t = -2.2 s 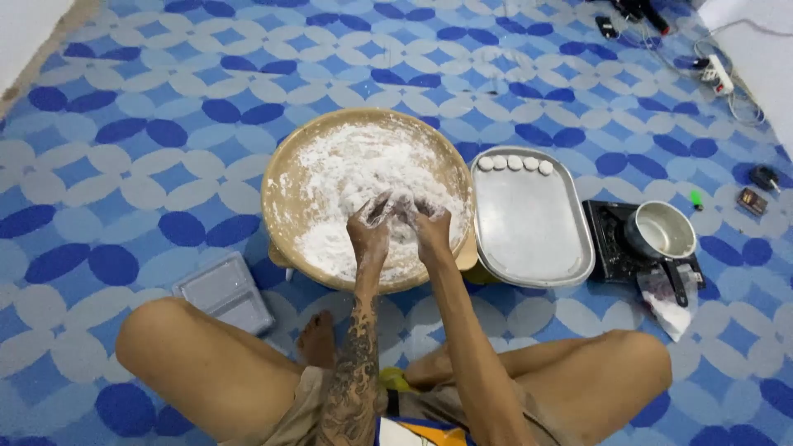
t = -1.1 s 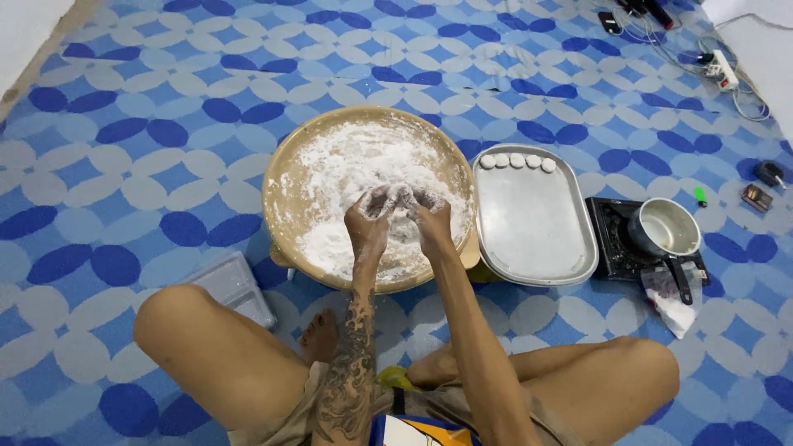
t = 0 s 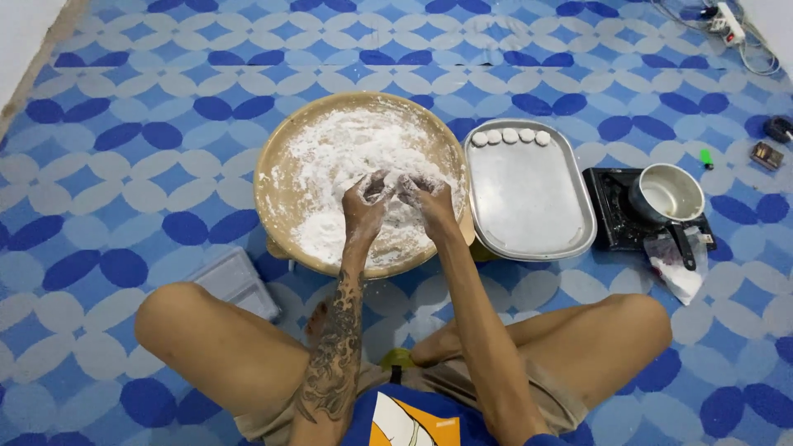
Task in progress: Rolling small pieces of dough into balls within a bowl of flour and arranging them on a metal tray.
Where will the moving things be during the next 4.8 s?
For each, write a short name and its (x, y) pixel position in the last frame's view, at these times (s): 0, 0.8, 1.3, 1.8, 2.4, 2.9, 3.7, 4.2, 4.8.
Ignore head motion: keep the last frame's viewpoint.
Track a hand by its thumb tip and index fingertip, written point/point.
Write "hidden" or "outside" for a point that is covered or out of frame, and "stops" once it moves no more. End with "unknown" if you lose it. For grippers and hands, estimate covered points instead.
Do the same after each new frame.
small white dough ball: (395, 181) (386, 182) (386, 185) (390, 177) (396, 164) (391, 172) stops
left hand: (396, 184)/(388, 173) (383, 187)/(370, 174) (383, 189)/(376, 179) (389, 184)/(379, 168) (392, 171)/(384, 159) (387, 183)/(376, 161) (382, 181)/(374, 169) (381, 181)/(368, 165) (383, 178)/(376, 166)

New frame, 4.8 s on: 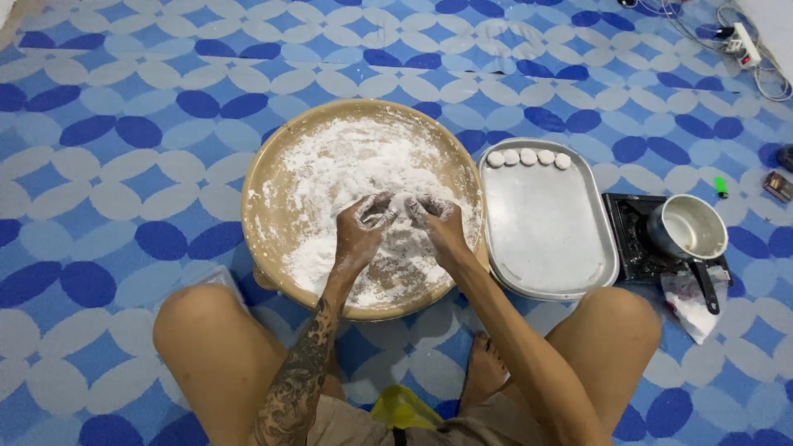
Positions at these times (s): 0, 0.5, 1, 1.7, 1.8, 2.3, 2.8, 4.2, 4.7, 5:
small white dough ball: (400, 203) (401, 200) (472, 166) (509, 175) (507, 178) (513, 161) (487, 163) stops
left hand: (395, 210)/(388, 195) (395, 212)/(388, 194) (458, 176)/(448, 168) (485, 195)/(491, 173) (481, 198)/(487, 186) (468, 198)/(480, 174) (368, 248)/(377, 206) (385, 220)/(391, 206) (375, 219)/(387, 197) (374, 220)/(384, 193)
right hand: (414, 203)/(416, 204) (416, 201)/(420, 200) (465, 169)/(469, 164) (514, 182)/(517, 174) (516, 187)/(517, 179) (504, 167)/(506, 160) (450, 224)/(439, 197) (421, 219)/(425, 217) (421, 235)/(402, 218) (420, 229)/(419, 230)

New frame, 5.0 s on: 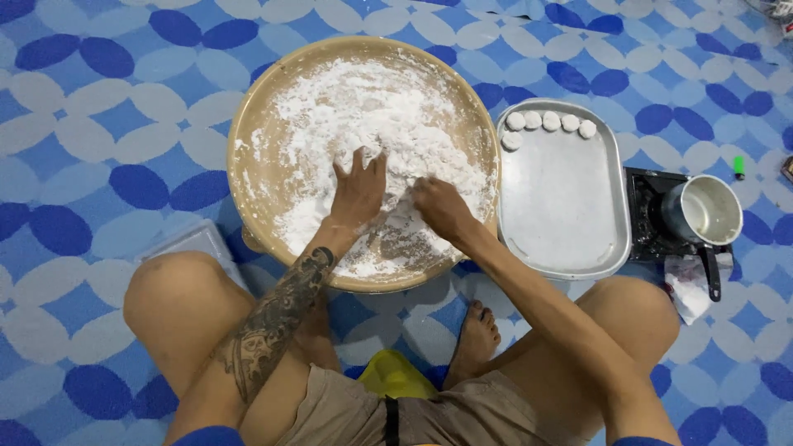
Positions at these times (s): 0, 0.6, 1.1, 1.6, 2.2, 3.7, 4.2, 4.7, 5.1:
left hand: (369, 189)/(381, 159) (372, 186)/(380, 166) (371, 208)/(384, 160) (412, 200)/(408, 183) (398, 199)/(402, 186) (354, 214)/(362, 183) (348, 218)/(354, 188) (341, 219)/(350, 191) (332, 228)/(335, 199)
right hand: (419, 201)/(417, 202) (436, 185)/(443, 182) (429, 221)/(416, 193) (419, 194)/(418, 174) (413, 202)/(415, 189) (419, 195)/(424, 184) (401, 210)/(404, 203) (403, 209)/(401, 170) (410, 248)/(406, 233)

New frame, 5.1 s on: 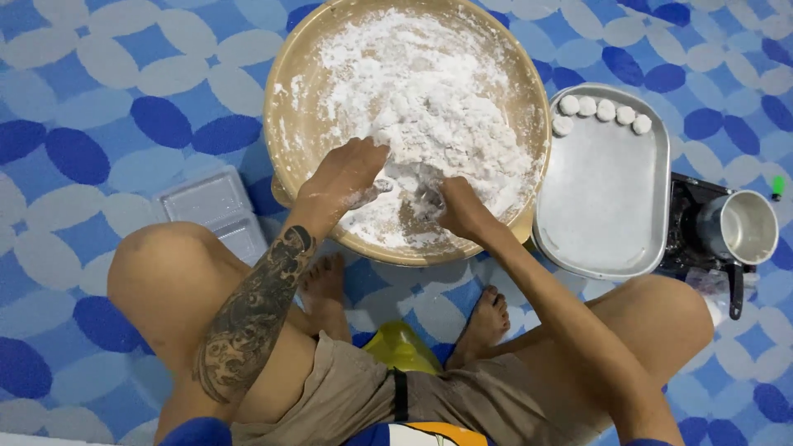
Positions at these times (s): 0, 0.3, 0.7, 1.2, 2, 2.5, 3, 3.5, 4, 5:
right hand: (439, 225)/(437, 208) (429, 204)/(420, 192) (426, 218)/(422, 211) (425, 217)/(422, 207) (426, 198)/(416, 194) (411, 218)/(419, 201) (426, 198)/(415, 191) (407, 186)/(398, 185) (423, 206)/(414, 206) (421, 204)/(417, 193)

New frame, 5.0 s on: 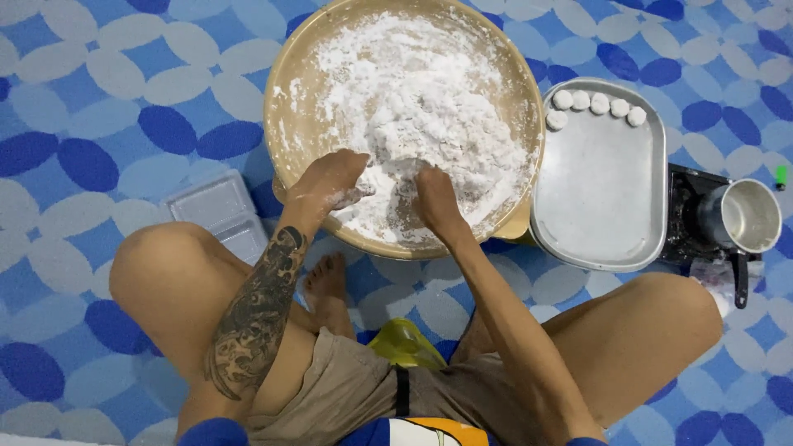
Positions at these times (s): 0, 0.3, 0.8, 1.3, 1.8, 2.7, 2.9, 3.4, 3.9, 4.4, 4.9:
small white dough ball: hidden hidden (414, 175) (441, 171) (443, 166) (446, 167) (452, 164) (449, 170) (441, 181) stops
left hand: (360, 193)/(365, 164) (359, 195)/(365, 170) (399, 183)/(406, 163) (416, 179)/(412, 163) (444, 182)/(436, 170) (440, 181)/(436, 174) (430, 181)/(423, 165) (425, 171)/(423, 157) (432, 192)/(425, 166) (422, 207)/(421, 166) (432, 179)/(426, 163)
right hand: (421, 201)/(416, 190) (425, 197)/(417, 190) (415, 189)/(419, 175) (458, 191)/(471, 172) (462, 187)/(491, 170) (461, 186)/(498, 175) (472, 183)/(484, 168) (460, 189)/(492, 168) (467, 192)/(486, 175) (465, 196)/(473, 181) (454, 196)/(475, 169)

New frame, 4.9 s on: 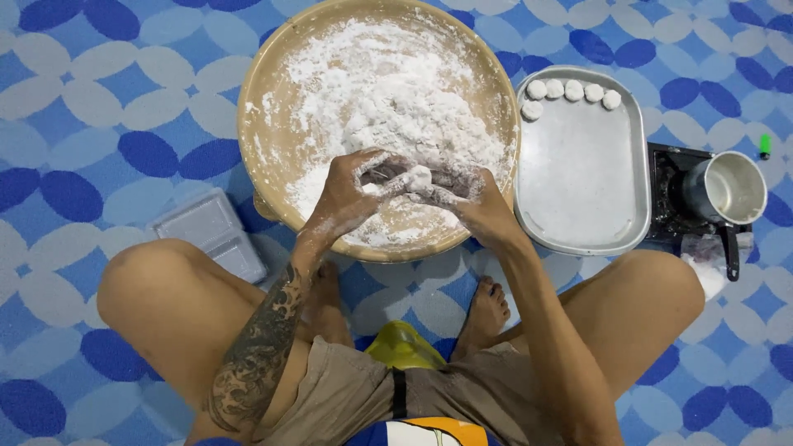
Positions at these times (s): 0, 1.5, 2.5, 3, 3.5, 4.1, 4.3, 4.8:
left hand: (404, 179)/(398, 164) (391, 166)/(391, 165) (414, 190)/(401, 172) (402, 186)/(395, 171) (394, 173)/(387, 162) (407, 179)/(396, 164) (411, 183)/(407, 172) (399, 169)/(390, 158)
right hand: (429, 195)/(448, 165) (428, 193)/(447, 167) (436, 191)/(460, 178) (438, 197)/(445, 177) (437, 185)/(487, 162) (433, 197)/(465, 175) (445, 197)/(462, 175) (441, 188)/(474, 170)

